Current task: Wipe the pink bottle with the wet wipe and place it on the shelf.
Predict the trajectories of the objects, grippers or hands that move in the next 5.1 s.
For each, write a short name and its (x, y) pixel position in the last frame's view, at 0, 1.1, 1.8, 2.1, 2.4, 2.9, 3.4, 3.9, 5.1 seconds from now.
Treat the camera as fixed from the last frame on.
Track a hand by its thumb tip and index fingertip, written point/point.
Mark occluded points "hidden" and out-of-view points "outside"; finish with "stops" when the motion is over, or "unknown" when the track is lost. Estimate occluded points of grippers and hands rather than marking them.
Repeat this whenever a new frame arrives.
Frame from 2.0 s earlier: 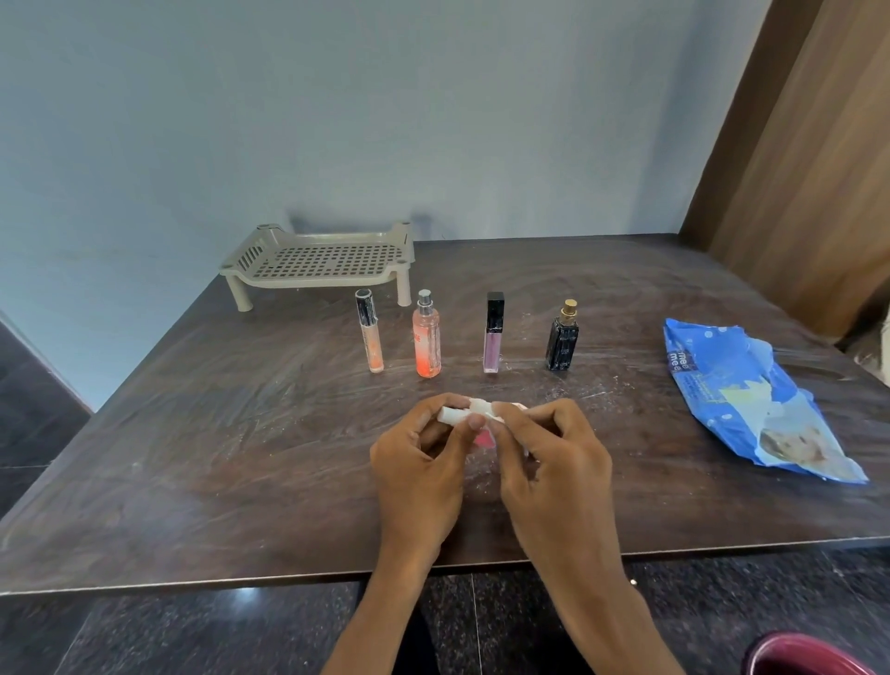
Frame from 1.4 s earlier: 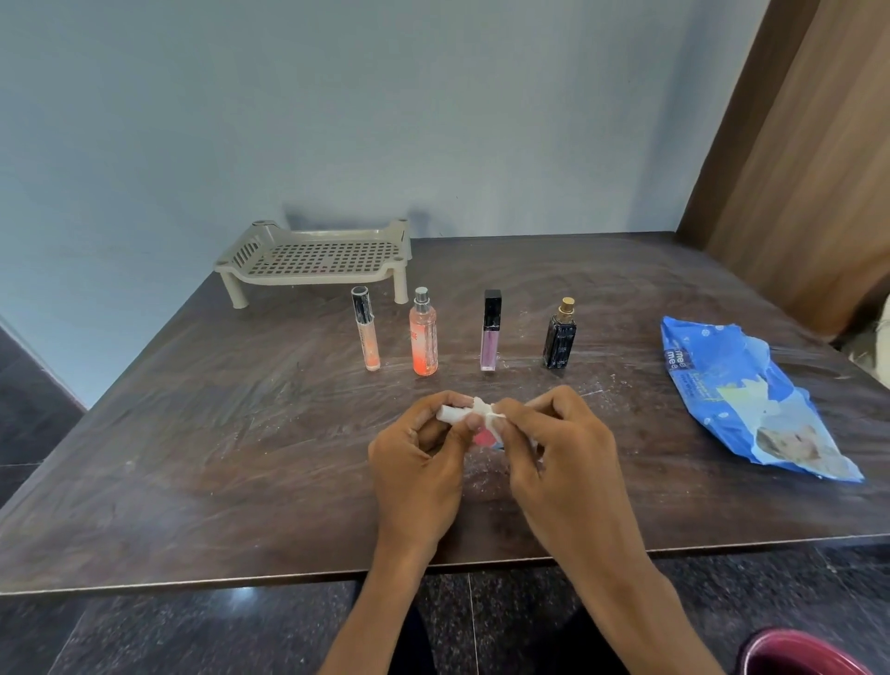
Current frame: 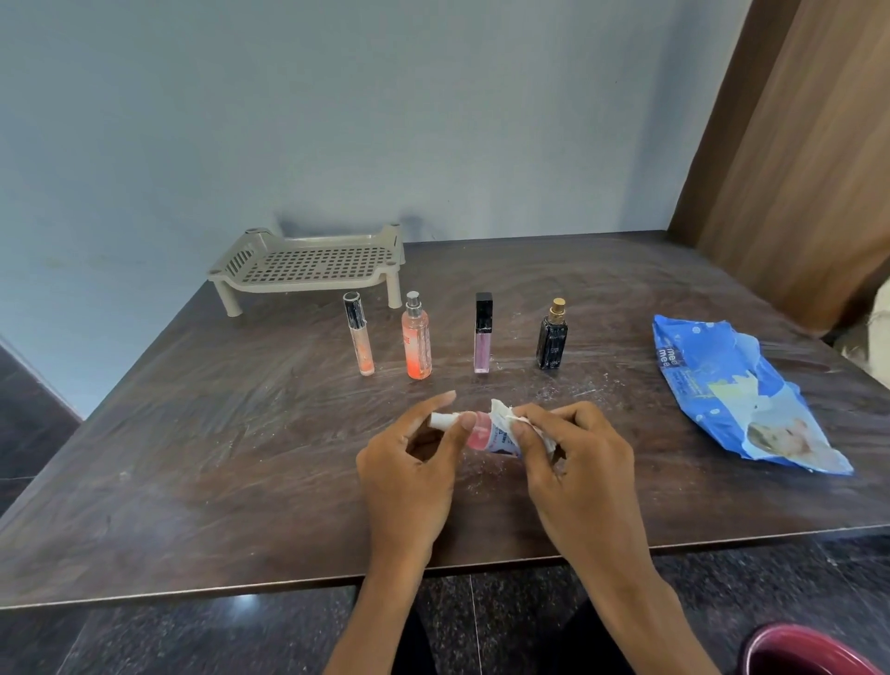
white wet wipe: (505, 420) (488, 407) (475, 406) (513, 412) (478, 407) (475, 399) (481, 410) (523, 417) (494, 407)
left hand: (473, 412)/(457, 389) (479, 420)/(470, 409) (477, 421)/(469, 406) (475, 417)/(471, 410) (476, 419)/(470, 405) (475, 418)/(472, 406) (475, 420)/(470, 408) (473, 417)/(463, 383) (490, 425)/(480, 398)
right hand: (520, 428)/(513, 400) (500, 412)/(493, 397) (487, 411)/(480, 405) (530, 421)/(525, 415) (489, 421)/(485, 401) (487, 402)/(483, 390) (492, 426)/(487, 402) (537, 425)/(530, 401) (509, 413)/(501, 392)

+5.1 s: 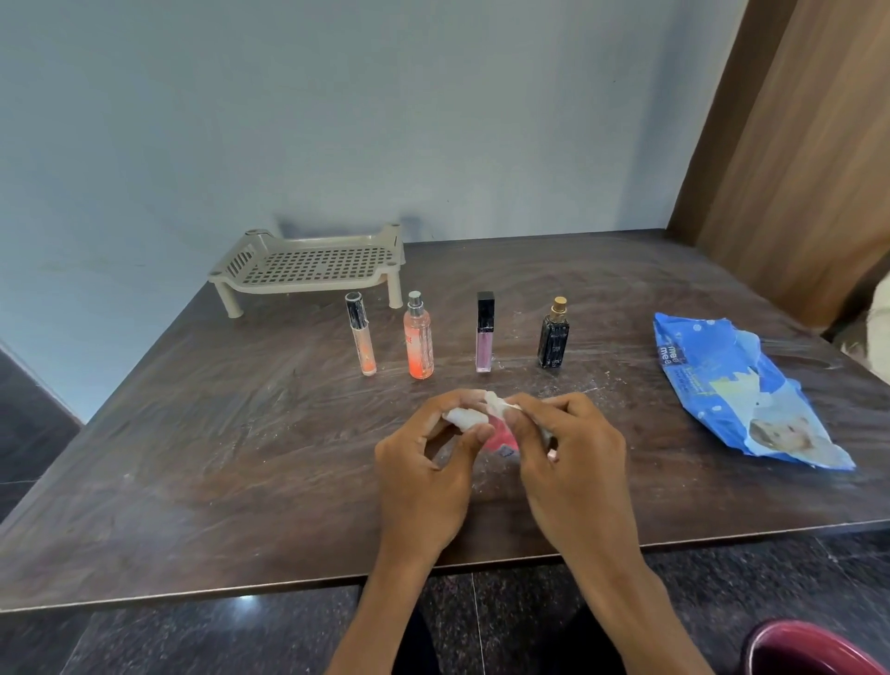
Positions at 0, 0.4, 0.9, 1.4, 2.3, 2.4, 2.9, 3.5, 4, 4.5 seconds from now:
pink spray bottle: (502, 436) (504, 435) (509, 438) (513, 439) (524, 436) (529, 434) (541, 446) (542, 439) (532, 440) (527, 439)
white wet wipe: (496, 405) (497, 403) (515, 414) (527, 419) (547, 423) (558, 441) (557, 430) (551, 436) (560, 428) (549, 428)
left hand: (493, 423)/(483, 397) (495, 424)/(488, 396) (498, 423)/(490, 400) (499, 423)/(492, 400) (519, 405)/(519, 352) (530, 403)/(545, 332) (535, 376)/(569, 384) (525, 384)/(568, 394) (526, 376)/(562, 362) (533, 377)/(532, 386)
right hand: (512, 411)/(504, 391) (510, 403)/(498, 390) (530, 413)/(521, 398) (542, 416)/(528, 412) (555, 430)/(538, 419) (563, 442)/(551, 433) (558, 438)/(550, 418) (545, 458)/(540, 437) (557, 434)/(535, 442) (550, 437)/(530, 436)

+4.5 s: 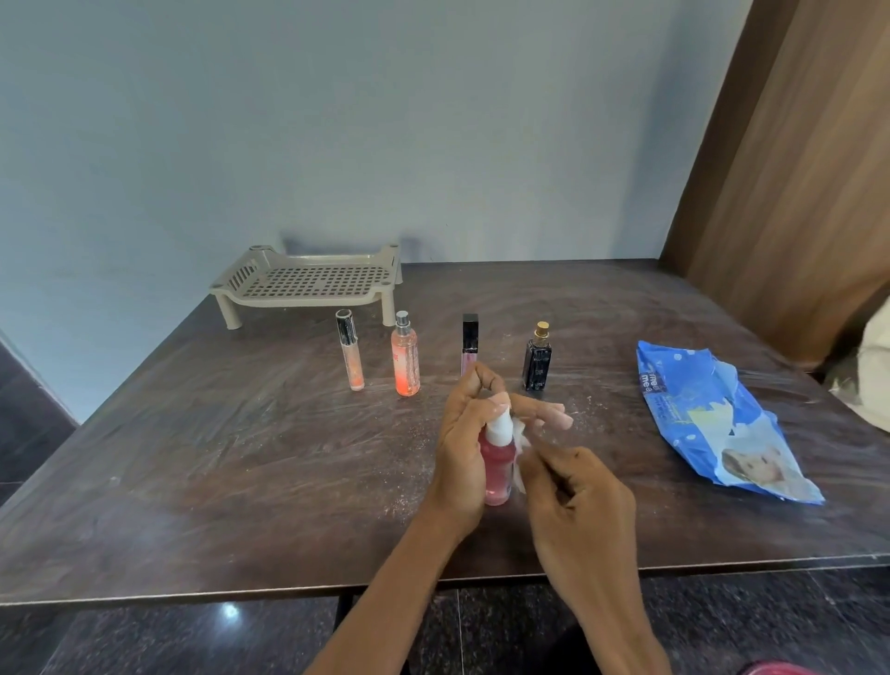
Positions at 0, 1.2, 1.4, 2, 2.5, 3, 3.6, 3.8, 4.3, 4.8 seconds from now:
white wet wipe: (520, 448) (524, 484) (526, 457) (526, 472) (522, 451) (521, 442) (514, 392) (524, 424) stops
left hand: (507, 398)/(505, 407) (514, 392)/(539, 418) (511, 388)/(542, 426) (513, 368)/(549, 375) (518, 481)/(509, 419) (518, 478)/(516, 430) (516, 478)/(514, 429) (514, 478)/(521, 427) (533, 473)/(512, 414) (509, 474)/(516, 413)
right hand: (521, 457)/(502, 455) (526, 467)/(505, 455) (526, 450)/(507, 448) (527, 466)/(513, 453) (521, 469)/(519, 438) (516, 462)/(523, 436) (523, 411)/(514, 386) (527, 438)/(526, 416) (534, 448)/(525, 421) (539, 441)/(526, 419)

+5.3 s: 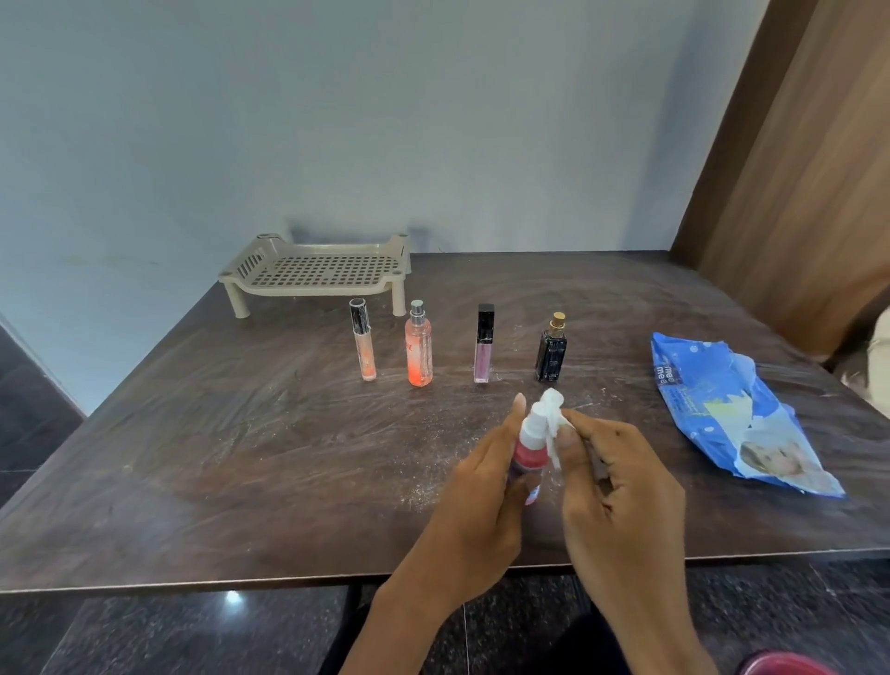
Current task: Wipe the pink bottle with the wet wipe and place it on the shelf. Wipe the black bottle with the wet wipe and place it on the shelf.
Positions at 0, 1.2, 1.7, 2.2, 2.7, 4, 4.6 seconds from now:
pink spray bottle: (530, 458) (517, 449) (522, 448) hidden hidden hidden (386, 245)
white wet wipe: (553, 416) (540, 440) (565, 464) hidden hidden hidden (541, 429)
left hand: (530, 473)/(527, 397) (525, 465)/(519, 416) (539, 467)/(525, 427) unknown
right hand: (561, 432)/(549, 412) (551, 457)/(541, 434) (575, 470)/(566, 452) unknown

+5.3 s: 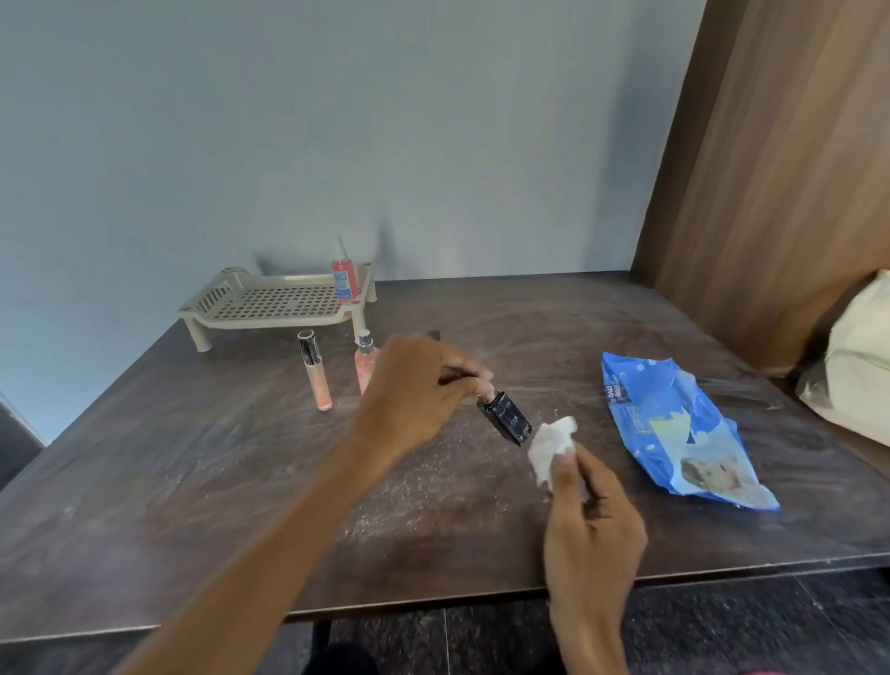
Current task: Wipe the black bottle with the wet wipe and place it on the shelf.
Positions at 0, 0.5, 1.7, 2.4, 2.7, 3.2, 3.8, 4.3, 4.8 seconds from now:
black bottle with gold cap: (503, 415) (440, 501) (452, 503) (453, 501) (454, 500) (448, 480) (462, 487) (460, 483) (457, 481)
white wet wipe: (551, 447) (438, 487) (475, 486) (399, 496) (514, 486) (499, 474) (506, 473) (483, 475) (475, 474)
left hand: (485, 389)/(484, 372) (408, 502)/(406, 483) (408, 512)/(380, 518) (405, 514)/(384, 522) (406, 506)/(373, 507) (425, 449)/(410, 432) (464, 468)/(457, 423) (473, 502)/(437, 426) (462, 499)/(452, 469)
right hand: (563, 451)/(562, 440) (453, 500)/(449, 469) (498, 502)/(482, 476) (431, 514)/(404, 486) (530, 497)/(517, 474) (508, 484)/(502, 463) (517, 483)/(510, 463) (492, 479)/(487, 453) (477, 482)/(473, 459)

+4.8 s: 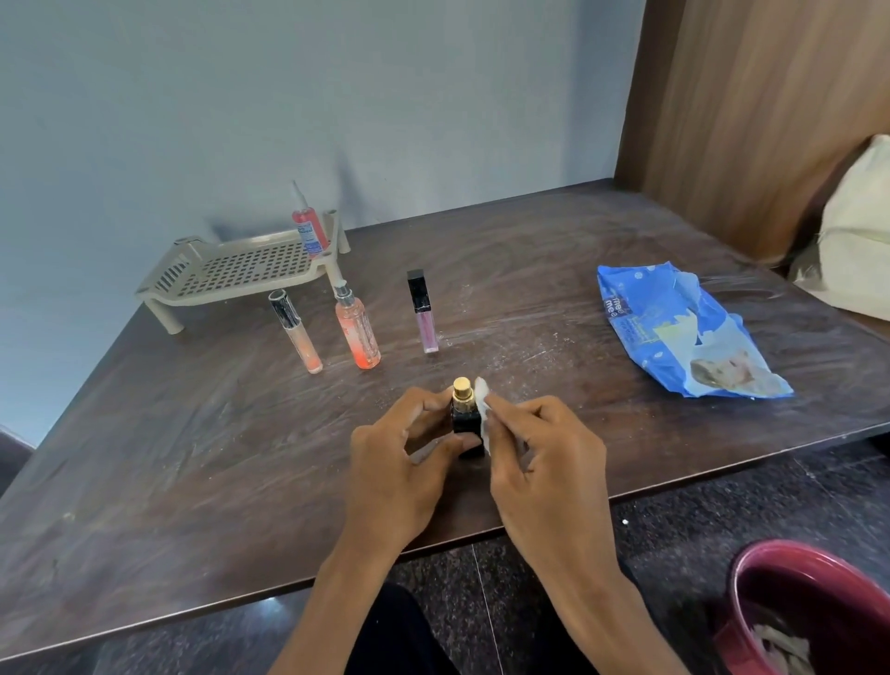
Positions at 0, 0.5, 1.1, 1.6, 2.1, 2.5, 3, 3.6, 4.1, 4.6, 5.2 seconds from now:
white wet wipe: (484, 408) (479, 413) (484, 412) (489, 436) (487, 415) (479, 397) (500, 419) (500, 414) (484, 408) (490, 414) (490, 429)
left hand: (474, 435)/(459, 407) (466, 435)/(466, 402) (473, 438)/(466, 407) (475, 435)/(463, 409) (474, 434)/(463, 404) (471, 438)/(462, 413) (486, 449)/(462, 369) (469, 427)/(469, 387) stops
right hand: (487, 416)/(479, 393) (475, 433)/(473, 399) (487, 414)/(471, 391) (491, 434)/(479, 419) (492, 418)/(476, 411) (489, 406)/(467, 395) (509, 426)/(499, 403) (509, 418)/(500, 396) (493, 417)/(476, 397) (495, 414)/(478, 417) (493, 424)/(480, 438)

